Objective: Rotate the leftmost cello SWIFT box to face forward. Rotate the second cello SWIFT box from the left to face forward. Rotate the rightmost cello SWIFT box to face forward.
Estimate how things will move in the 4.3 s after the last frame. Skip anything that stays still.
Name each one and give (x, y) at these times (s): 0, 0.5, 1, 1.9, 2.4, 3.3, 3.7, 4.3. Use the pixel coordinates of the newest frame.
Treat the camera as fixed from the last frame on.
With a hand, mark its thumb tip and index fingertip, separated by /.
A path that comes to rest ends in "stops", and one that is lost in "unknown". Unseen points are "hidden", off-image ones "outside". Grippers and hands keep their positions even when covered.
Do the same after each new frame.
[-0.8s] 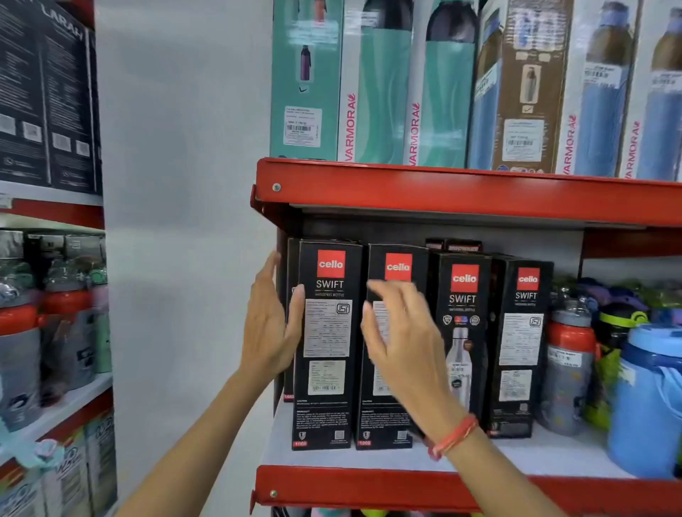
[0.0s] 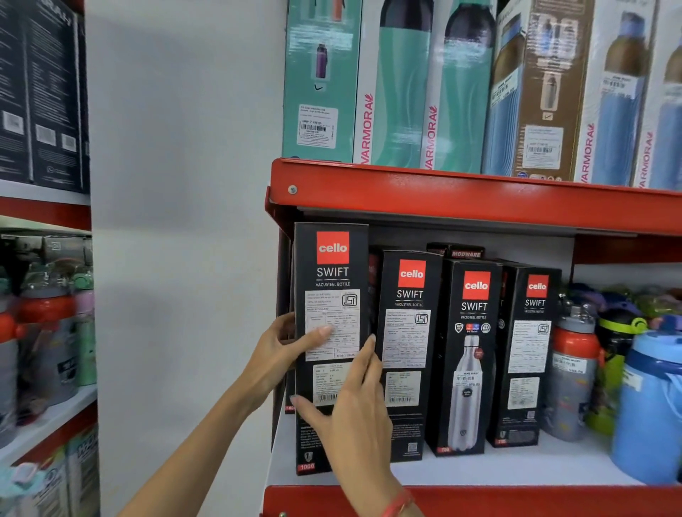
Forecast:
tall black cello SWIFT box: (330, 348) (313, 351) (323, 354) stops
tall black cello SWIFT box: (404, 354) (404, 354) (404, 354) (423, 345) (405, 353) (398, 352) stops
shorter black cello SWIFT box: (525, 356) (525, 356) (525, 356) (525, 356) (525, 356) (528, 351) (548, 353) (557, 358)
left hand: (328, 333)/(310, 313) (300, 366)/(278, 305) (307, 372)/(287, 317) (401, 351)/(365, 312) (411, 365)/(376, 315) (454, 360)/(450, 337) (522, 351)/(500, 323) (550, 375)/(520, 314)
right hand: (291, 389)/(376, 331) (311, 383)/(342, 317) (331, 373)/(355, 316) (402, 374)/(466, 298) (426, 380)/(434, 304) (495, 358)/(555, 339) (526, 360)/(563, 325) (561, 377)/(545, 329)

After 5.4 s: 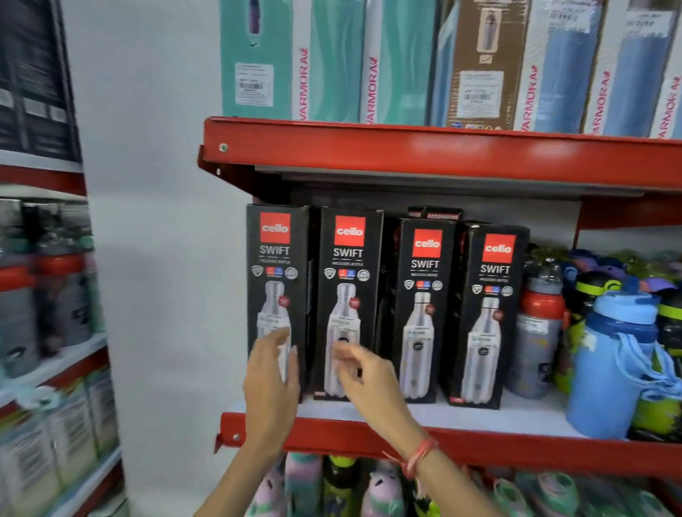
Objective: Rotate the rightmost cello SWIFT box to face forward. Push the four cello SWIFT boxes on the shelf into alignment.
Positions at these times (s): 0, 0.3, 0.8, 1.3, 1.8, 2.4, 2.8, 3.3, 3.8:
tall black cello SWIFT box: (346, 305) (346, 305) (346, 305) (346, 304) (348, 308) (350, 318) stops
shorter black cello SWIFT box: (421, 311) (421, 311) (421, 311) (421, 311) (421, 311) (421, 311) (420, 311) (424, 325) (429, 329)
left hand: (293, 349)/(289, 330) (258, 357)/(245, 329) (223, 387)/(233, 348) (343, 379)/(319, 347) (331, 361)/(312, 347) (331, 390)/(317, 362) (428, 359)/(393, 345) (425, 394)/(384, 368) (496, 390)/(460, 354)
right hand: (338, 364)/(329, 345) (280, 382)/(311, 335) (274, 407)/(306, 346) (363, 375)/(376, 350) (369, 372)/(374, 346) (390, 392)/(384, 362) (430, 371)/(436, 353) (451, 404)/(451, 368) (494, 380)/(497, 355)

